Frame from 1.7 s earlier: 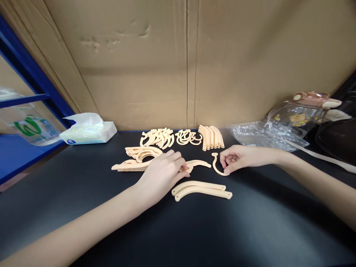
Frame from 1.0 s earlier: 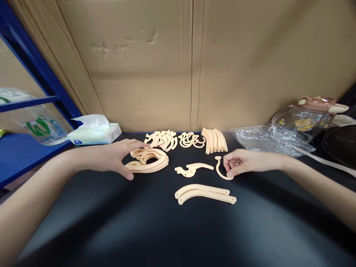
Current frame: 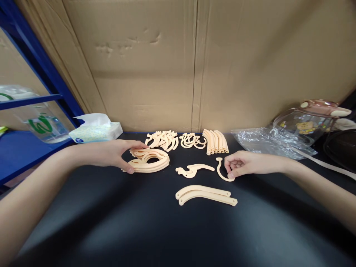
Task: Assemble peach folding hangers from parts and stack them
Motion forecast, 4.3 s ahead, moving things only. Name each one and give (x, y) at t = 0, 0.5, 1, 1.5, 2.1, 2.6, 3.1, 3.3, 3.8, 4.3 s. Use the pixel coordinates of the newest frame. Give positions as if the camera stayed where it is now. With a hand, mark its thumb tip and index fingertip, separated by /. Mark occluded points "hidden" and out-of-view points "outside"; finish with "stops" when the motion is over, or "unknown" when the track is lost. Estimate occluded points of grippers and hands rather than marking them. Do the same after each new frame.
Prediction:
peach hanger hook: (220, 173) (222, 177) (222, 177) (223, 176) (223, 173) (223, 154) (217, 157) (217, 158) (212, 164) (215, 161)
peach curved hanger arm: (207, 195) (207, 195) (207, 195) (207, 195) (208, 196) (226, 217) (174, 181) (184, 166) (188, 178) (193, 183)
left hand: (134, 167)/(146, 147) (165, 175)/(172, 150) (154, 169)/(165, 156) (179, 177)/(175, 165) (195, 203)/(188, 201) (200, 205)/(191, 202) (182, 156)/(189, 163) (188, 170)/(193, 174) (193, 185)/(188, 188) (195, 190)/(201, 180)
right hand: (228, 179)/(232, 177) (225, 159)/(221, 161) (228, 160)/(219, 162) (228, 160)/(222, 163) (224, 162)/(222, 165) (210, 166)/(213, 167) (210, 167)/(211, 170) (210, 166)/(210, 169) (210, 171)/(206, 163) (211, 168)/(211, 161)

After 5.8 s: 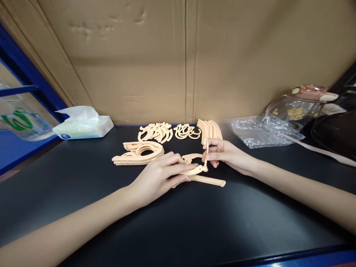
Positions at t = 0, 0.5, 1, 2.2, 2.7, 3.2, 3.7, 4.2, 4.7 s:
peach hanger hook: (207, 153) (207, 152) (205, 154) (203, 152) (204, 151) (191, 140) (179, 141) (175, 146) (184, 149)
peach curved hanger arm: (189, 172) (191, 173) (192, 176) (193, 175) (191, 173) (175, 166) (177, 158) (163, 185) (165, 186)
peach curved hanger arm: (200, 179) (200, 179) (200, 179) (200, 179) (200, 179) (200, 179) (198, 175) (198, 168) (199, 170)
left hand: (187, 178)/(198, 167) (188, 179)/(200, 169) (187, 179)/(199, 172) (188, 177)/(199, 170) (187, 176)/(198, 168) (181, 168)/(187, 155) (183, 159)/(183, 154) (183, 161)/(181, 170) (185, 161)/(189, 168)
right hand: (204, 158)/(204, 151) (205, 156)/(204, 150) (202, 162)/(202, 154) (201, 160)/(200, 148) (201, 158)/(201, 147) (201, 167)/(200, 160) (204, 175)/(201, 177) (201, 172)/(203, 172) (199, 174)/(201, 171)

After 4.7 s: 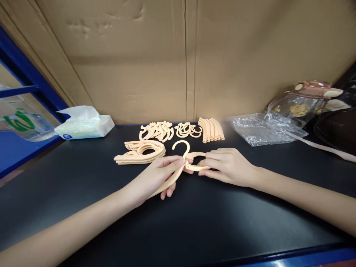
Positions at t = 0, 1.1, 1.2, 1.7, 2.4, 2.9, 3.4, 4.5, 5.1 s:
peach hanger hook: (186, 147) (187, 148) (187, 148) (192, 147) (195, 150) (198, 151) (201, 152) (200, 146) (206, 148)
peach curved hanger arm: (167, 184) (163, 189) (164, 188) (170, 182) (161, 173) (162, 172) (161, 172) (188, 178) (209, 172)
peach curved hanger arm: (201, 168) (198, 172) (198, 174) (199, 175) (199, 176) (199, 176) (204, 171) (204, 141) (203, 143)
left hand: (187, 159)/(191, 166) (189, 168)/(194, 170) (190, 169)/(192, 175) (190, 169)/(194, 174) (191, 178)/(181, 175) (191, 178)/(182, 180) (191, 179)/(181, 181) (191, 182)/(188, 174) (191, 179)/(195, 171)
right hand: (201, 172)/(203, 169) (201, 176)/(206, 170) (201, 178)/(205, 171) (201, 181)/(206, 173) (201, 181)/(208, 177) (201, 182)/(207, 178) (201, 176)/(208, 170) (205, 157)/(206, 156) (219, 148)/(210, 148)

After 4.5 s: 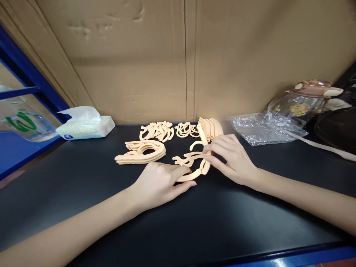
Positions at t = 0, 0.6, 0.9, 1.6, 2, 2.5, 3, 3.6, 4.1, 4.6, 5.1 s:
peach hanger hook: (200, 146) (206, 148) (207, 150) (208, 147) (209, 144) (210, 148) stops
peach curved hanger arm: (188, 177) (209, 172) (210, 170) (199, 168) (199, 166) stops
peach curved hanger arm: (204, 141) (203, 143) (207, 147) (209, 148) (214, 140) stops
peach hanger clip piece: (189, 159) (189, 159) (191, 161) (184, 168) (185, 168) (187, 162) (185, 163) (193, 166) (189, 162) (183, 165) (183, 165)
left hand: (192, 182)/(188, 174) (191, 179)/(195, 171) (192, 180)/(196, 170) (186, 171)/(185, 168) (177, 164)/(187, 163) (188, 167)/(181, 168) (184, 169)/(184, 170) (189, 179)/(195, 179) (181, 173)/(194, 153) (186, 172)/(186, 163) (184, 169)/(184, 170)
right hand: (205, 157)/(206, 156) (219, 148)/(210, 148) (219, 148)/(209, 146) (202, 171)/(204, 170) (203, 170)/(202, 166) (201, 171)/(206, 167) (202, 172)/(202, 165) stops

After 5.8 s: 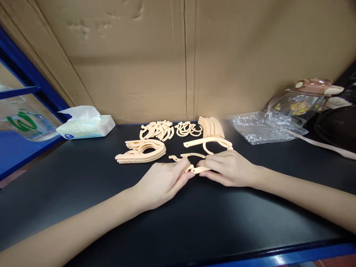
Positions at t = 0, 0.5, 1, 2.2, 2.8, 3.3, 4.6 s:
peach curved hanger arm: (209, 139) (208, 140) (208, 143) (208, 142) (207, 143) (206, 149) (201, 140)
peach hanger clip piece: (189, 168) (188, 175) (187, 176) (186, 172) (184, 174) (182, 178) hidden
left hand: (190, 173)/(185, 178) (196, 180)/(184, 179) (195, 181)/(181, 179) (192, 175)/(181, 176) (187, 172)/(179, 175) (188, 180)/(182, 182) (185, 179)/(190, 178)
right hand: (204, 174)/(201, 169) (201, 179)/(200, 171) (201, 180)/(197, 172) (201, 175)/(195, 168) (200, 174)/(195, 169) (201, 179)/(196, 172) (207, 149)/(203, 150)

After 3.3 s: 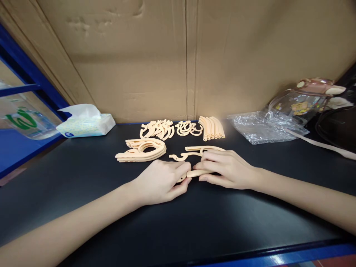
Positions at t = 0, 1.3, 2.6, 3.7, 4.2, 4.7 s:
peach hanger hook: (202, 152) (203, 146) (201, 142) (194, 157) (190, 161) (188, 168)
peach curved hanger arm: (199, 173) (206, 174) (202, 173) (196, 174) (184, 178) (175, 183)
peach curved hanger arm: (207, 148) (201, 139) (204, 139) (197, 153) (199, 166) (196, 179)
left hand: (188, 178)/(182, 181) (186, 178)/(190, 177) (188, 180)/(199, 175) (181, 159)/(183, 160) (188, 165)/(184, 156) (186, 166)/(187, 157)
right hand: (201, 178)/(196, 171) (207, 148)/(203, 149) (211, 150)/(202, 144) (209, 160)/(196, 160) (212, 163)/(194, 167) (209, 164)/(193, 161)

